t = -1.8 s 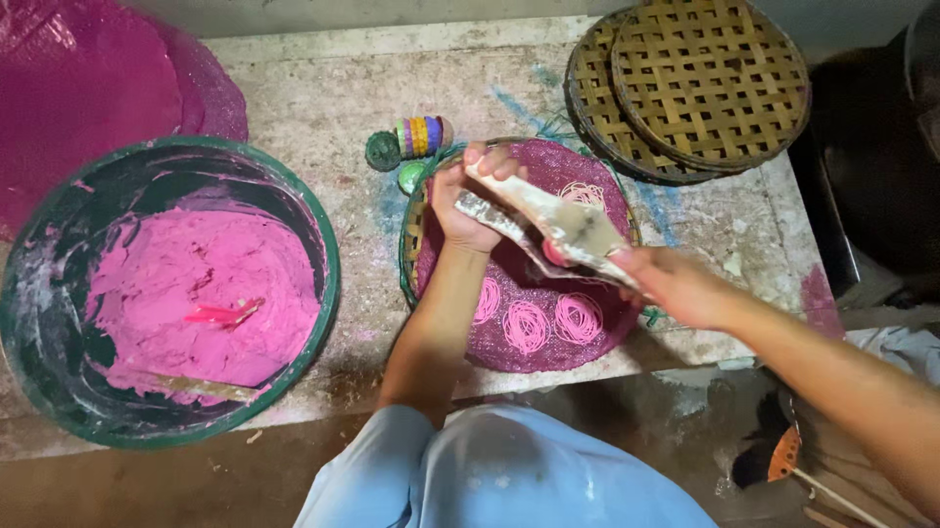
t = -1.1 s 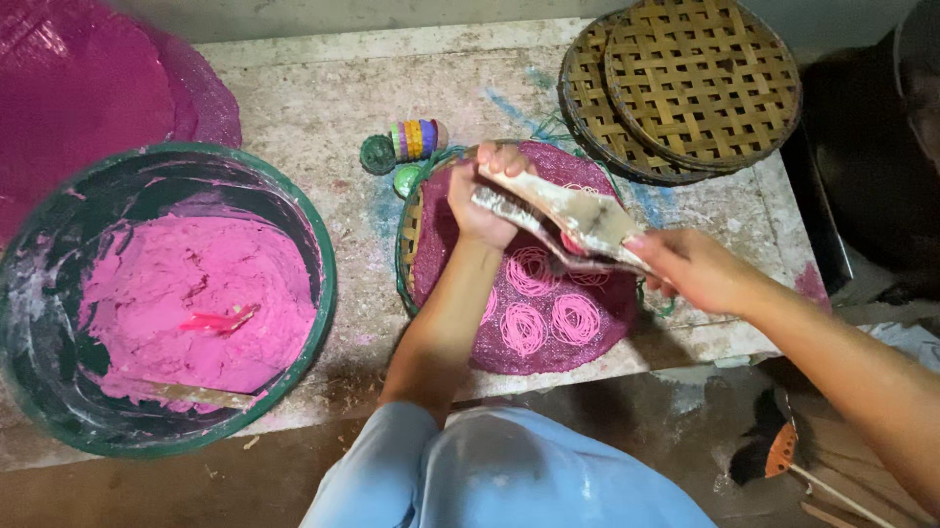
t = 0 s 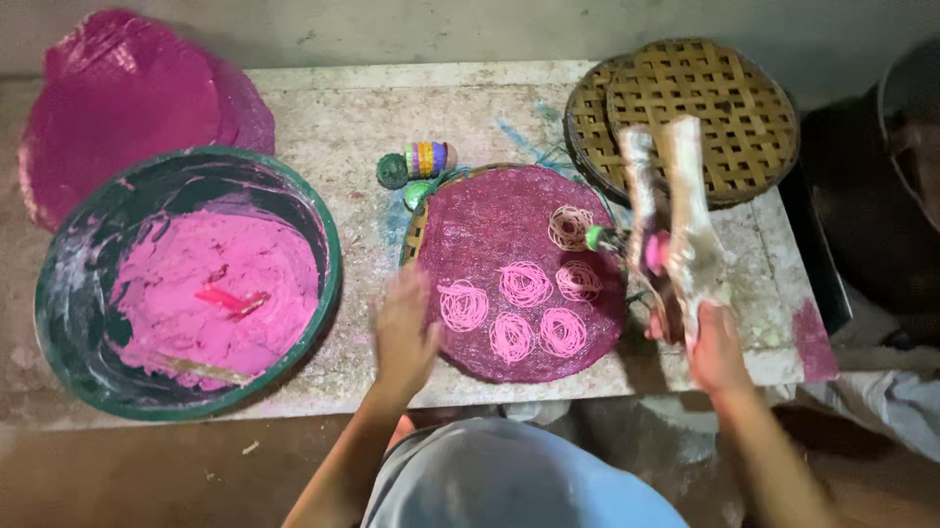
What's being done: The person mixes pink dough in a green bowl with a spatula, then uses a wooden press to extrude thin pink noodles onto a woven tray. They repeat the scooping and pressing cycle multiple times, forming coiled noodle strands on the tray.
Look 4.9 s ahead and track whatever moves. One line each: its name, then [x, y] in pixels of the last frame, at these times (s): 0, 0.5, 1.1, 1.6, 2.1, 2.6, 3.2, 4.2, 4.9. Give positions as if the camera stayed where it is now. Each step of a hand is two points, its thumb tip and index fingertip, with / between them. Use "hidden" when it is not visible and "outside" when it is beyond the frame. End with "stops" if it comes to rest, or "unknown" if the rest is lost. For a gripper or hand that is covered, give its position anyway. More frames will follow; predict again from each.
wooden noodle press: [668, 246] [693, 291] [696, 279] [731, 258] [674, 209] [662, 231] [509, 261] [484, 238] [492, 224]
woven tray lined with pink mesh: [517, 274] [517, 274] [517, 273] [518, 270] [530, 267] [528, 267] [537, 266] stops
left hand: [435, 334]/[428, 283] [406, 439]/[410, 419] [407, 274]/[406, 257] [419, 297]/[405, 283] [471, 342]/[419, 330] [522, 300]/[524, 276] [372, 224]/[412, 223] [373, 211]/[403, 213] [422, 226]/[424, 197]
right hand: [712, 300]/[663, 301] [727, 356]/[662, 326] [725, 353]/[654, 306] [774, 332]/[693, 296] [734, 252]/[672, 255] [720, 276]/[655, 275] [566, 256]/[584, 291] [541, 237]/[542, 236] [554, 228]/[549, 244]

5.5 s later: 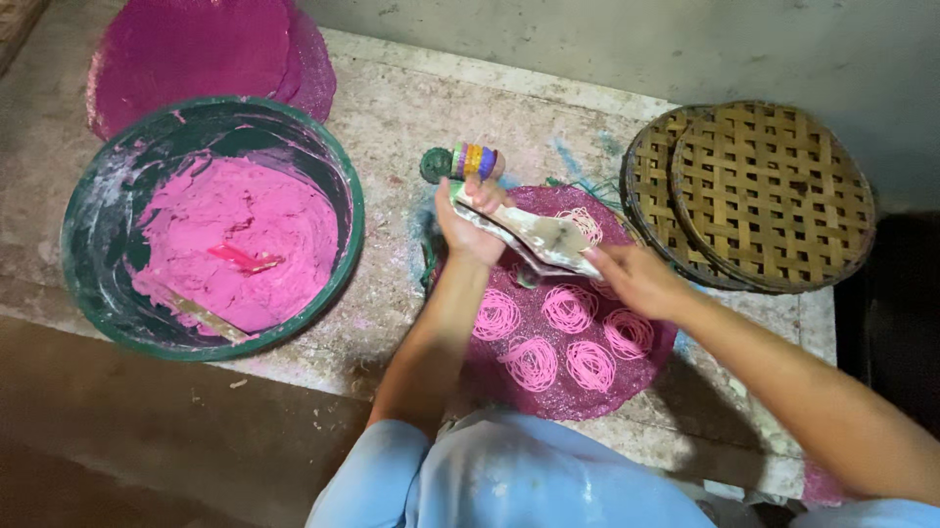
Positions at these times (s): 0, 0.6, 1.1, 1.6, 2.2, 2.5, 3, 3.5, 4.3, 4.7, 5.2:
wooden noodle press: [535, 242] [551, 226] [568, 215] [545, 237] [427, 495] [341, 423] [254, 321] [121, 351] [155, 282] stops
green bowl of pink dough: [213, 229] [213, 229] [213, 229] [213, 229] [213, 229] [213, 229] [213, 229] [264, 243] [267, 264] stops
long flat spatula: [206, 318] [206, 318] [206, 318] [206, 318] [206, 318] [206, 318] [206, 318] [206, 318] [257, 293] [276, 283] [311, 282]
left hand: [443, 175]/[469, 194] [465, 169]/[483, 181] [521, 211]/[534, 223] [535, 299]/[535, 238] [431, 474]/[468, 438] [283, 438]/[327, 377] [260, 378]/[290, 358] [172, 377]/[176, 352] [205, 286]/[170, 274] [202, 289]/[155, 274] [196, 301]/[124, 269]
right hand: [589, 249]/[589, 254] [606, 237]/[615, 252] [623, 237]/[623, 251] [614, 298]/[620, 267] [512, 495]/[532, 471] [520, 411]/[513, 373] [363, 265]/[373, 228] [373, 287]/[368, 278] [308, 268]/[317, 264] [302, 282]/[284, 279] [382, 270]/[365, 267]

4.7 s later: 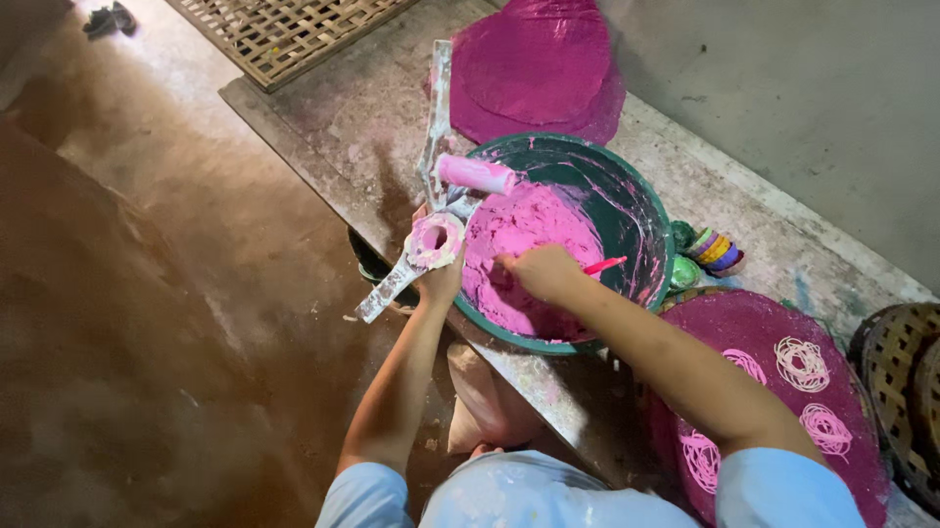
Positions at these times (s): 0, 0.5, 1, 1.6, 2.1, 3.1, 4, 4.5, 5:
wooden noodle press: [435, 217] [465, 222] [590, 313] [715, 287] [760, 324] [675, 361] [602, 271] [536, 234] [724, 494]
long flat spatula: [504, 261] [584, 279] [622, 344] [750, 401] [817, 414] [743, 428] [637, 326] [554, 292] [554, 292]
left hand: [463, 236]/[443, 208] [481, 245]/[455, 196] [588, 341]/[597, 306] [708, 319]/[704, 227] [746, 341]/[738, 249] [668, 390]/[683, 339] [608, 294]/[595, 237] [526, 307]/[534, 276] [702, 515]/[706, 465]
right hand: [516, 271]/[501, 261] [633, 299]/[609, 289] [654, 376]/[636, 350] [748, 433]/[746, 386] [802, 448]/[801, 406] [788, 469]/[777, 440] [660, 364]/[652, 326] [659, 308]/[655, 237] outside

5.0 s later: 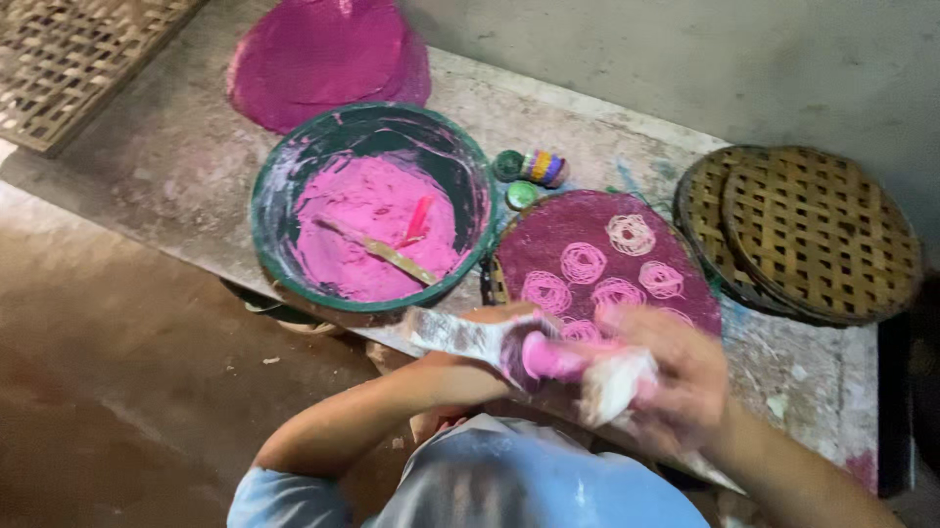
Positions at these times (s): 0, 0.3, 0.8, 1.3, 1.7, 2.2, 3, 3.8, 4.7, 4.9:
wooden noodle press: [543, 359] [598, 376] [720, 372] [716, 350] [624, 343] [640, 337] [609, 328] [608, 296] [600, 334] [588, 299]
woven tray lined with pink mesh: [605, 296] [605, 296] [595, 295] [603, 308] [624, 314] stops
left hand: [547, 386]/[548, 345] [603, 406]/[622, 371] [555, 228]/[547, 193] [508, 311]/[493, 289] [521, 292]/[528, 257] [547, 256]/[572, 240] [521, 234]/[537, 232] [541, 311]/[543, 290] [475, 242]/[538, 219] [488, 221]/[511, 226]
right hand: [622, 390]/[640, 363] [637, 413]/[656, 335] [765, 483]/[719, 409] [741, 452]/[694, 387] [711, 411]/[642, 396] [712, 372]/[673, 400] [667, 353]/[653, 401] [672, 338]/[647, 334] [660, 345]/[629, 384] [645, 319]/[641, 357]

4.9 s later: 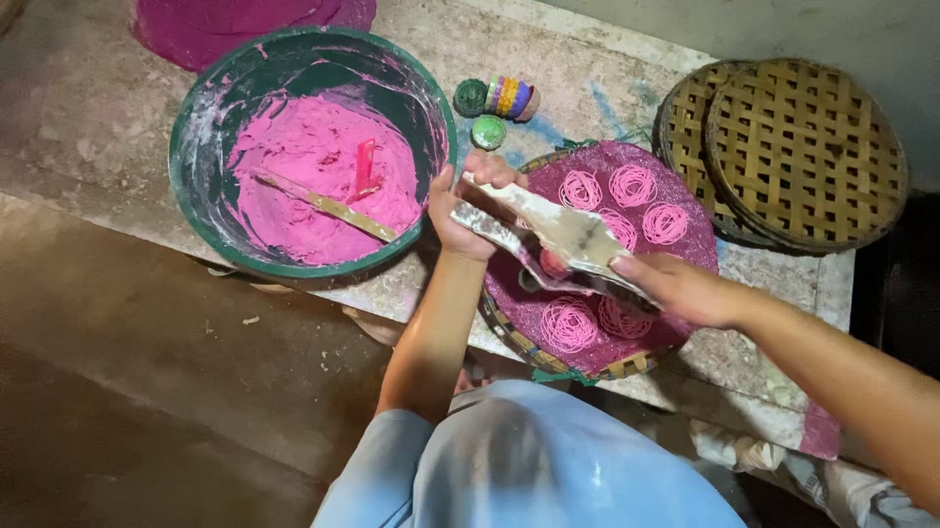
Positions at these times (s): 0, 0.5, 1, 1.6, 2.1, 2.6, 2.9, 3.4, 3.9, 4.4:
wooden noodle press: [558, 246] [543, 225] [548, 222] [617, 211] [690, 281] [702, 284] [701, 272] [696, 224] [732, 180] [641, 245]
left hand: [443, 167]/[469, 172] [445, 153]/[465, 162] [453, 152]/[488, 158] [500, 296]/[511, 261] [521, 305]/[534, 292] [496, 272]/[500, 257] [469, 284]/[471, 251] [339, 303]/[380, 285] [164, 202]/[140, 181] [179, 21]/[154, 62]
right hand: [619, 264]/[616, 301] [605, 256]/[601, 268] [611, 250]/[601, 249] [663, 262]/[629, 260] [732, 350]/[665, 299] [739, 353]/[686, 294] [741, 340]/[670, 309] [731, 280]/[673, 271] [684, 225]/[648, 213] [649, 263]/[629, 242]

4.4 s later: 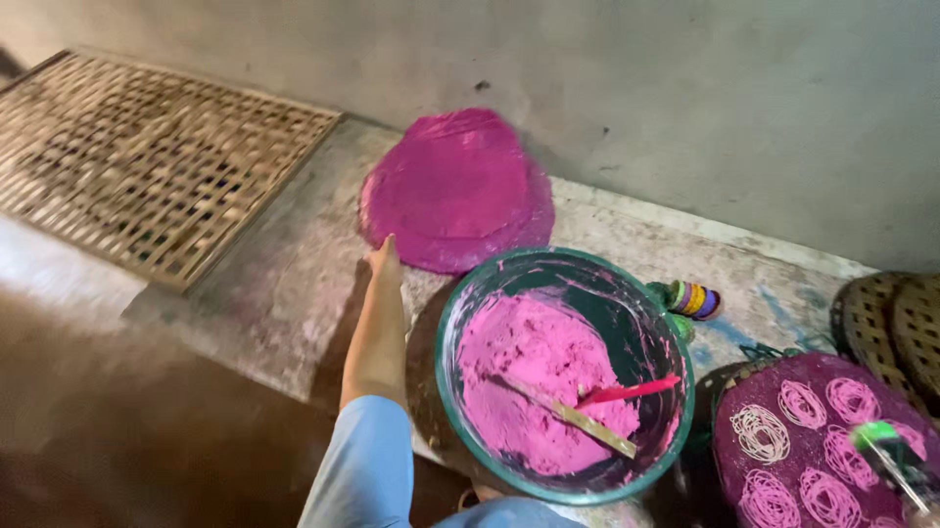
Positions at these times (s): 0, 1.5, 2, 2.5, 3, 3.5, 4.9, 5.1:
wooden noodle press: [903, 477] outside outside outside outside [848, 514] [867, 501] outside
round pink mesh sheet: [451, 179] [529, 182] [832, 367] [806, 454] [878, 482] stops
left hand: [402, 225]/[364, 250] [550, 154]/[541, 156] [926, 446]/outside outside [813, 408]/[885, 427] [717, 380]/[749, 410] [819, 476]/[816, 432] [807, 395]/[853, 427]
right hand: [939, 507]/[871, 464] outside outside outside outside outside outside outside

